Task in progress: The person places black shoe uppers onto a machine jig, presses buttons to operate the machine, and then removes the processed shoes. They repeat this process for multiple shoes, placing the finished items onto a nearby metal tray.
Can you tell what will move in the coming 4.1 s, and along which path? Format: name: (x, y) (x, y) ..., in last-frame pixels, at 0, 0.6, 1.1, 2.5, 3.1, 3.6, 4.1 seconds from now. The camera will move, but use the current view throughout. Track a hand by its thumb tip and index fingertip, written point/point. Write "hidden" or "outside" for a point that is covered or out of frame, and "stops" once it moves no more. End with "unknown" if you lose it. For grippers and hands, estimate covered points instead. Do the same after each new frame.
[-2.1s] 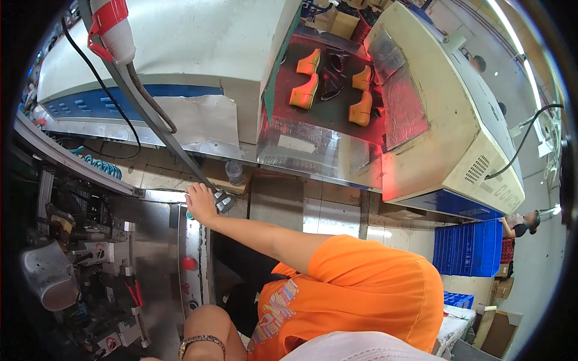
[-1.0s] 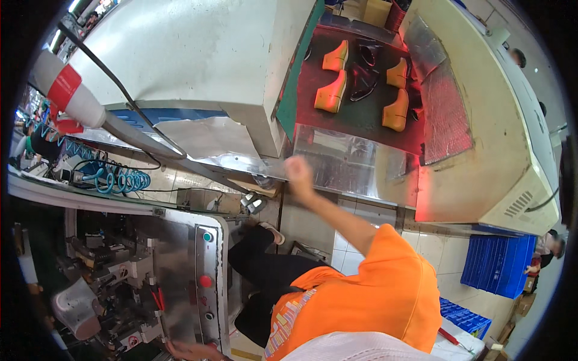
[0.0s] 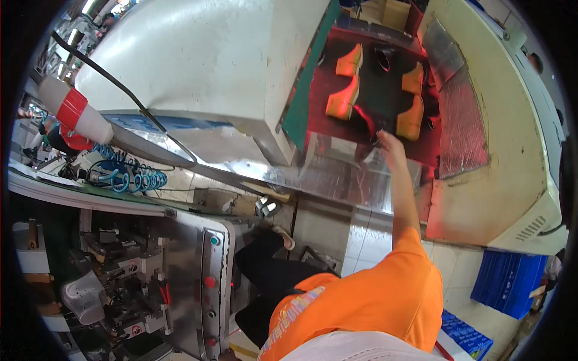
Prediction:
black leather boot upper: (371, 126) (356, 147) (217, 304) (102, 352) outside outside outside
left hand: (207, 332)/(198, 333) (219, 348)/(211, 349) (200, 295)/(207, 279) (94, 350)/(93, 351) outside outside outside
right hand: (386, 133)/(381, 131) (366, 138)/(361, 133) (227, 289)/(215, 280) (81, 323)/(78, 322) (119, 326)/(123, 326) (122, 319)/(124, 320) (119, 311)/(122, 313)

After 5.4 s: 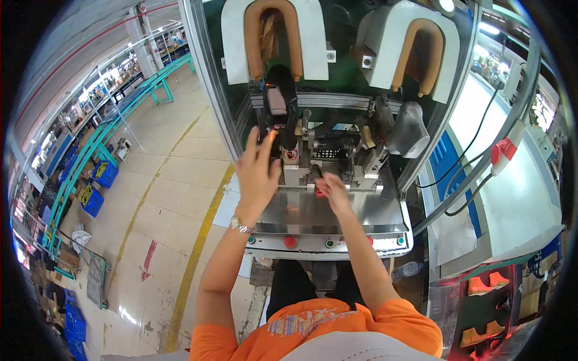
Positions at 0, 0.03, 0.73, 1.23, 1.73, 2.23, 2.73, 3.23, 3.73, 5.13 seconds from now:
black leather boot upper: hidden hidden (504, 299) (504, 299) (504, 299) (504, 299) (504, 299) (504, 299) (504, 299) (447, 298)
left hand: (273, 161)/(271, 134) (267, 167)/(263, 142) (244, 239)/(233, 235) (231, 235)/(220, 234) (226, 231)/(220, 232) (228, 227)/(221, 223) (332, 240)/(334, 230) (482, 261)/(503, 237) (469, 263)/(494, 231) (436, 276)/(442, 294)
right hand: (327, 176)/(323, 174) (336, 183)/(332, 180) (405, 234)/(409, 232) (397, 235)/(402, 233) (400, 236)/(404, 234) (399, 234)/(404, 232) (446, 290)/(448, 288) (484, 306)/(488, 307) (494, 299)/(495, 305) (485, 313)/(493, 316)

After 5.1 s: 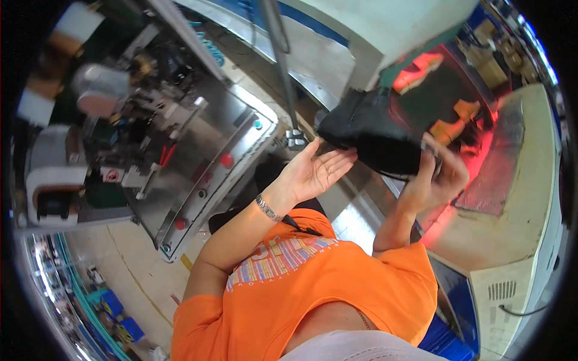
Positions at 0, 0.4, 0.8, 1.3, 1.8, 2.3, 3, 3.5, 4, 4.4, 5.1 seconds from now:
black leather boot upper: (372, 134) (260, 137) (188, 181) (179, 236) (103, 99) (122, 98) (106, 88) (114, 83) (112, 82) (112, 82) (97, 84)
left hand: (316, 137)/(346, 149) (214, 105)/(229, 102) (175, 166)/(173, 121) (162, 219)/(167, 198) (77, 104)/(79, 92) (110, 104)/(104, 107) (169, 123)/(135, 100) (168, 134)/(141, 106) (166, 127)/(139, 102) (165, 131)/(137, 110) (147, 204)/(139, 198)
right hand: (427, 151)/(445, 152) (294, 229)/(292, 223) (243, 94)/(234, 88) (170, 201)/(184, 185) (104, 51)/(102, 37) (158, 74)/(151, 85) (166, 92)/(163, 91) (169, 96)/(169, 95) (178, 97)/(177, 96) (182, 91)/(184, 89) (274, 114)/(288, 99)

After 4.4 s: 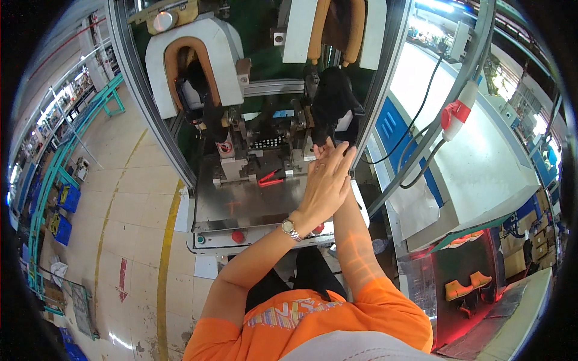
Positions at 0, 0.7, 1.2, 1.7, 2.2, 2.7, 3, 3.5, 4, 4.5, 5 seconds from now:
black leather boot upper: (202, 104) (202, 104) (202, 104) (202, 104) (203, 99) (204, 98) (207, 102) (197, 101) (238, 159) (339, 194) (481, 250)
black leather boot upper: (334, 106) (326, 97) stops
left hand: (344, 178)/(350, 149) (255, 201)/(258, 191) (227, 184)/(229, 174) (188, 119)/(181, 115) (178, 101)/(174, 102) (178, 96)/(173, 96) (175, 92)/(172, 92) (168, 99)/(167, 96) (185, 169)/(184, 158) (350, 223)/(356, 213) (316, 221)/(323, 208)
right hand: (328, 152)/(326, 151) (356, 218)/(371, 215) (360, 215)/(370, 214) (367, 214)/(371, 215) (368, 215)/(371, 216) (368, 213)/(370, 216) (369, 215)/(370, 216) (369, 216)/(374, 216) (323, 214)/(330, 193) (334, 219)/(348, 206) (494, 260)/(495, 248)

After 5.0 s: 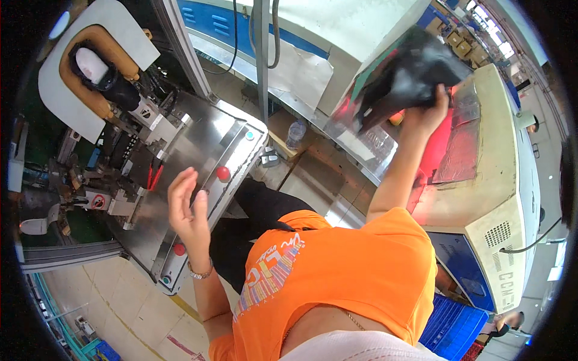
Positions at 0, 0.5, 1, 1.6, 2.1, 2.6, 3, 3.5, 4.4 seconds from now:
black leather boot upper: (412, 77) (386, 84) stops
right hand: (439, 86)/(431, 71) (386, 112)/(388, 115) (332, 113)/(335, 109) (261, 128)/(263, 119) (258, 128)/(262, 119) (258, 128)/(262, 119) (259, 128)/(262, 119) (260, 128)/(262, 118) (263, 121)/(267, 113)

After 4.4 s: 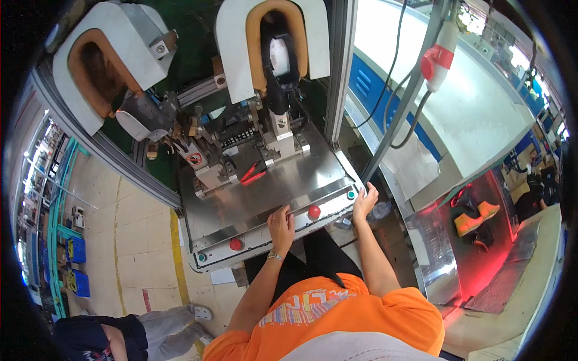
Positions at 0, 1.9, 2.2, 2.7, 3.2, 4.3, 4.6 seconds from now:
black leather boot upper: (279, 77) (380, 213) (518, 232) (529, 193) (482, 189) stops
left hand: (292, 216)/(288, 208) (367, 223)/(364, 198) (338, 220)/(333, 203) (317, 217)/(311, 202) (306, 216)/(306, 206) (303, 217)/(301, 202) (302, 217)/(301, 202)
right hand: (363, 188)/(369, 183) (405, 221)/(399, 206) (521, 247)/(526, 243) (543, 190)/(542, 197) (433, 217)/(436, 216) (353, 182)/(355, 182) (353, 182)/(355, 182)

